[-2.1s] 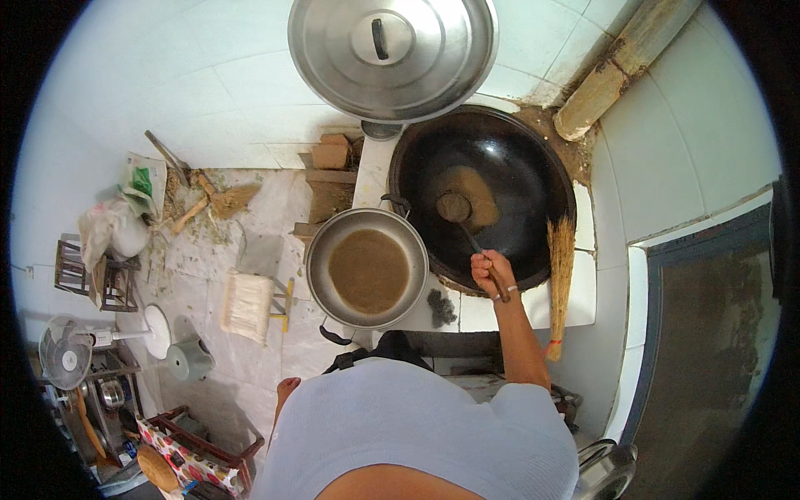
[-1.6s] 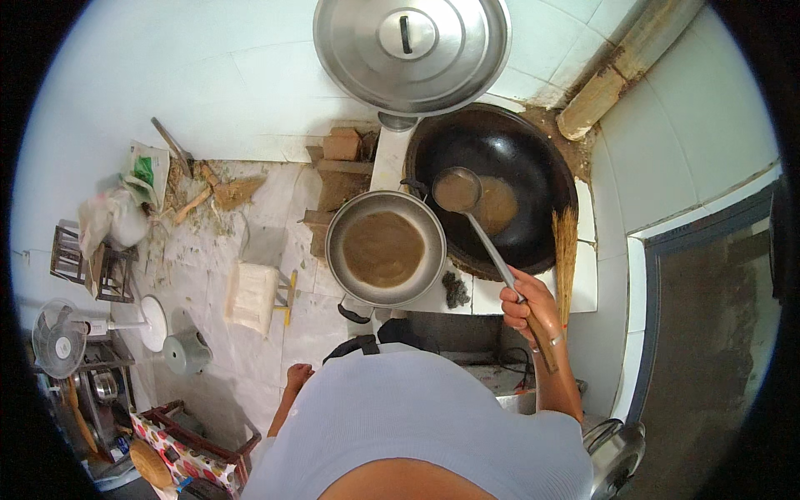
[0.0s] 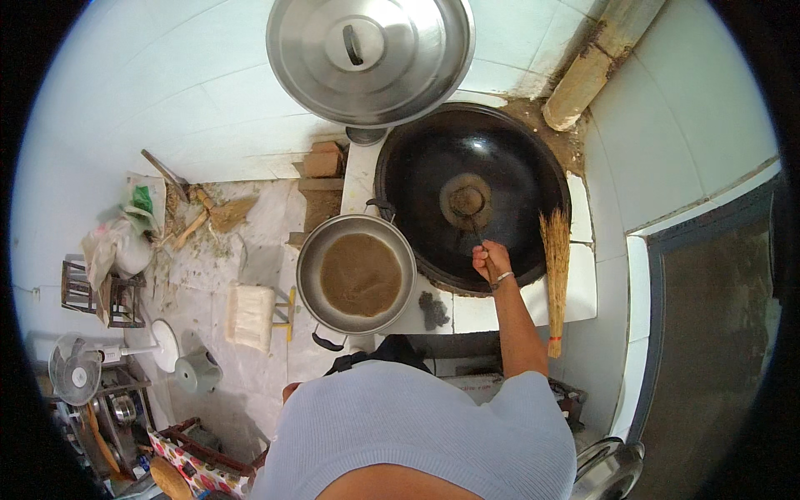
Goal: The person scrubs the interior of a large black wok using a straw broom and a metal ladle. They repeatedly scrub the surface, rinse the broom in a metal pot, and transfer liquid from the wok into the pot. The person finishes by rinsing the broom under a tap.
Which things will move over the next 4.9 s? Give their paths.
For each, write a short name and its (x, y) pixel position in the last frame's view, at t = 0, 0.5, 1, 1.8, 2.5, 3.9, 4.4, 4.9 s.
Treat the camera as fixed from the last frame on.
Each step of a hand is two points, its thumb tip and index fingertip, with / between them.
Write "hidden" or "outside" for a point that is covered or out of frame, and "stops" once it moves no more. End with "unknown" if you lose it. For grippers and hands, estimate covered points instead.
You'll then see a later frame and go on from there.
metal ladle with wooden handle: (476, 230) (461, 260) (426, 304) (489, 245) (470, 237) (481, 253) (483, 235) (473, 262)
right hand: (484, 241)/(480, 243) (479, 281)/(469, 272) (451, 361)/(447, 329) (491, 269)/(493, 256) (486, 245)/(485, 252) (492, 297)/(494, 273) (483, 243)/(483, 245) (485, 280)/(476, 273)

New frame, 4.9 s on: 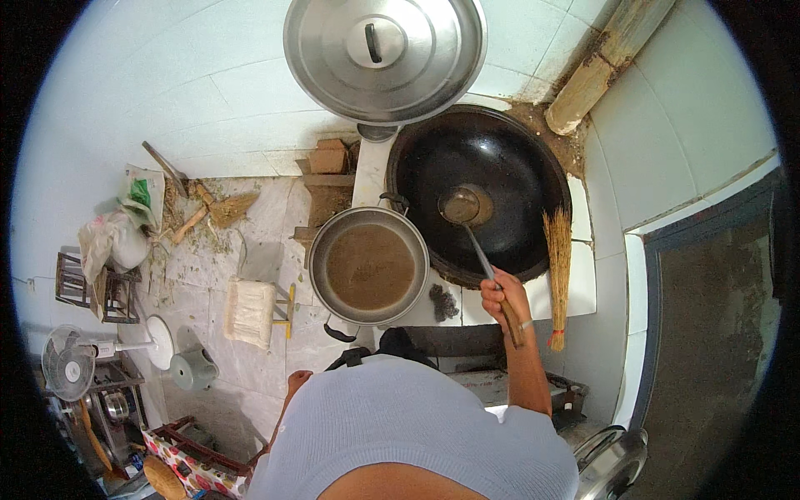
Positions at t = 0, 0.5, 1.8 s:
metal ladle with wooden handle: (480, 252) (440, 286) (471, 236)
right hand: (492, 269)/(483, 263) (470, 347)/(464, 315) (483, 243)/(482, 250)

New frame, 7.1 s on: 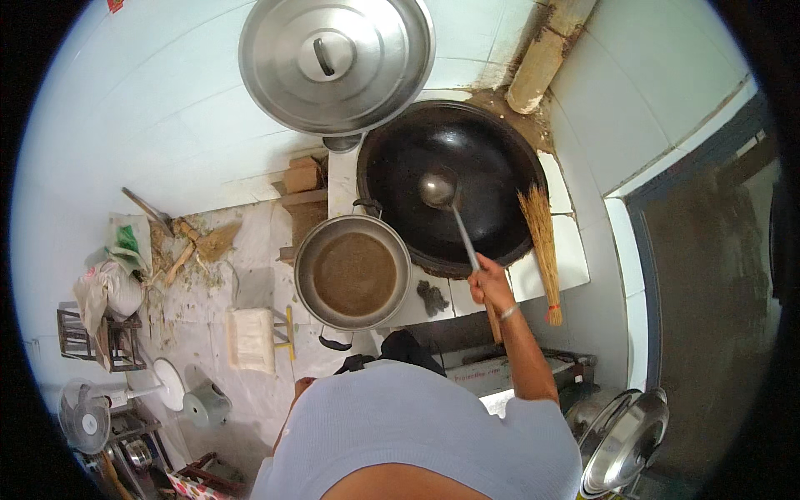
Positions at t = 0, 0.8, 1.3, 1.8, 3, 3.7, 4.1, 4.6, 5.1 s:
metal ladle with wooden handle: (465, 239) (448, 236) (424, 302) (375, 339) outside outside outside outside outside
right hand: (475, 272)/(472, 255) (460, 248)/(458, 255) (430, 356)/(435, 322) (387, 390)/(395, 364) outside outside outside outside outside

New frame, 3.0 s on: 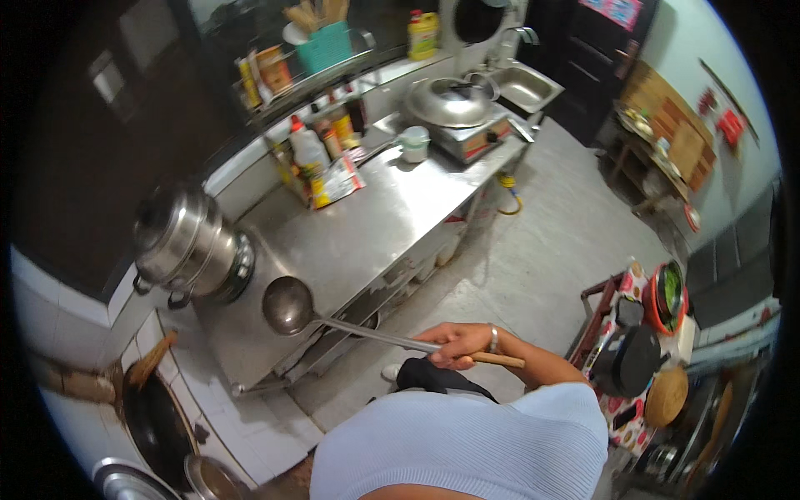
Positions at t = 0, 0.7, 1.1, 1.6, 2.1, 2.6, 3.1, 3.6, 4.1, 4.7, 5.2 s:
metal ladle with wooden handle: (369, 334) (593, 248) (593, 158) (550, 106) (530, 114) (533, 121) (539, 123) hidden hidden hidden hidden
straw hand broom: (150, 359) (150, 359) (150, 359) (150, 359) (150, 359) (150, 359) (150, 359) (150, 359) (150, 359) (150, 359) (140, 381)
left hand: (331, 432)/(330, 436) (384, 367)/(380, 371) (405, 343)/(402, 348) (408, 317)/(406, 323) (431, 304)/(430, 310) (442, 298)/(441, 305) (455, 295)/(450, 299) (466, 351)/(466, 355) (421, 474)/(420, 471) outside (254, 499)/(257, 495)
right hand: (434, 359)/(410, 353) (594, 283)/(589, 273) (587, 174)/(588, 174) (546, 119)/(549, 117) (533, 127)/(534, 126) (534, 135)/(535, 134) (540, 128)/(541, 121) (449, 131)/(441, 126) (311, 337)/(292, 339) (172, 343)/(157, 326) (150, 359)/(141, 355)

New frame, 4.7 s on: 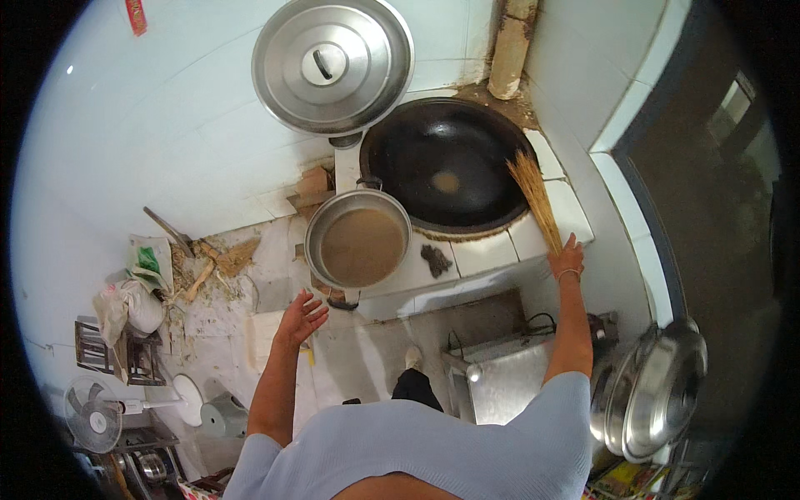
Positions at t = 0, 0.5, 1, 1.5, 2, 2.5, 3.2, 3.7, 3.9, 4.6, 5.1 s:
straw hand broom: (536, 200) (513, 170) (428, 209) (418, 171) (482, 187) (332, 199) (377, 184) (427, 195) (381, 182) (338, 200) (296, 245)
steel pot with two black handles: (358, 240) (360, 243) (334, 231) (302, 224) (299, 211) (295, 213) (300, 211) (294, 217) (295, 220) (305, 221) (289, 238)
left hand: (302, 292)/(314, 297) (334, 281)/(339, 280) (318, 282)/(320, 275) (295, 279)/(296, 277) (293, 264)/(295, 262) (288, 259)/(291, 255) (291, 260)/(295, 256) (290, 265)/(292, 262) (291, 265)/(293, 262) (291, 255)/(294, 248) (270, 272)/(275, 263)
right hand: (550, 256)/(575, 237) (539, 207)/(545, 190) (445, 216)/(449, 211) (438, 194)/(438, 179) (497, 212)/(500, 211) (358, 229)/(358, 207) (406, 212)/(403, 189) (445, 218)/(443, 214) (400, 211)/(400, 190) (329, 229)/(346, 212) (302, 307)/(316, 278)

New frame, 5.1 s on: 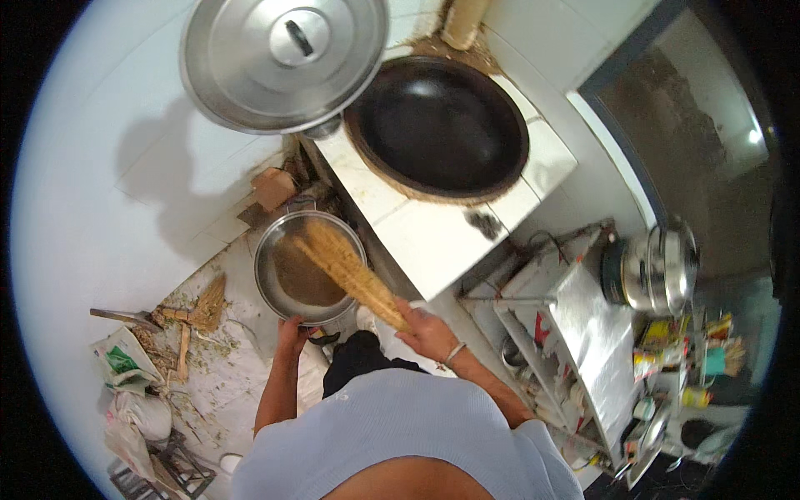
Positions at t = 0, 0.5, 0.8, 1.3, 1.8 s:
straw hand broom: (350, 275) (543, 405) (574, 454) outside outside
steel pot with two black handles: (310, 267) (462, 342) (552, 398) (583, 477) outside
left hand: (303, 316)/(299, 302) (418, 383)/(423, 370) (514, 412)/(519, 403) (572, 471)/(573, 467) outside
right hand: (401, 336)/(401, 299) (510, 456)/(538, 440) (529, 483)/(551, 479) outside outside

